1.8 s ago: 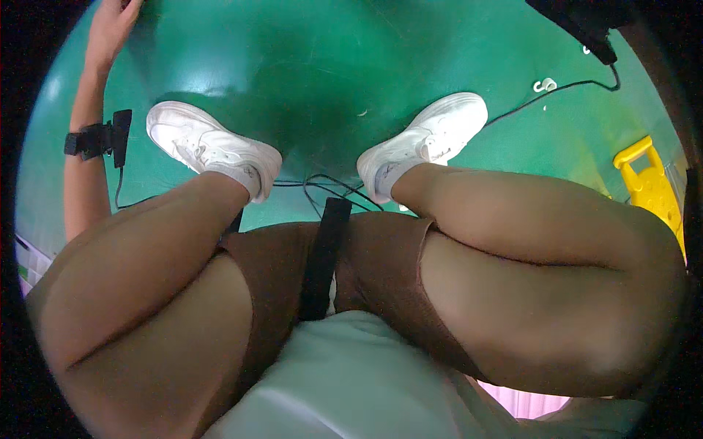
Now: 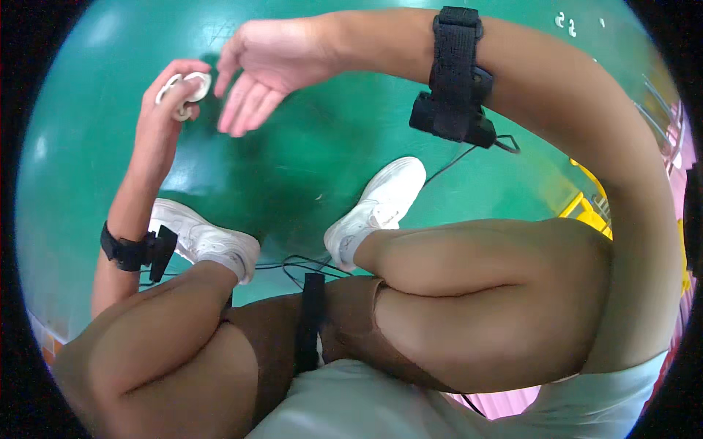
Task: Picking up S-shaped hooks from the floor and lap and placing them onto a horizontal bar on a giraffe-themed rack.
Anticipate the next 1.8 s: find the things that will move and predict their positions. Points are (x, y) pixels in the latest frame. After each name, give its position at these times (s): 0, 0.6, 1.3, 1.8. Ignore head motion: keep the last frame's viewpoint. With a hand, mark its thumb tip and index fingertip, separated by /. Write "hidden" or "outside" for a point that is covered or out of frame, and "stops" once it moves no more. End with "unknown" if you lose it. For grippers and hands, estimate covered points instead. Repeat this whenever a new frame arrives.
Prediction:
bunch of white S-shaped hooks: (185, 93) (189, 125) (176, 133) (182, 130)
white S-shaped hook: hidden (467, 125) (424, 39) (521, 68)
left hand: (193, 79)/(205, 71) (195, 109)/(203, 117) (187, 121)/(197, 128) (189, 120)/(200, 125)
right hand: (210, 61)/(223, 108) (467, 127)/(488, 139) (436, 46)/(441, 40) (517, 61)/(525, 63)

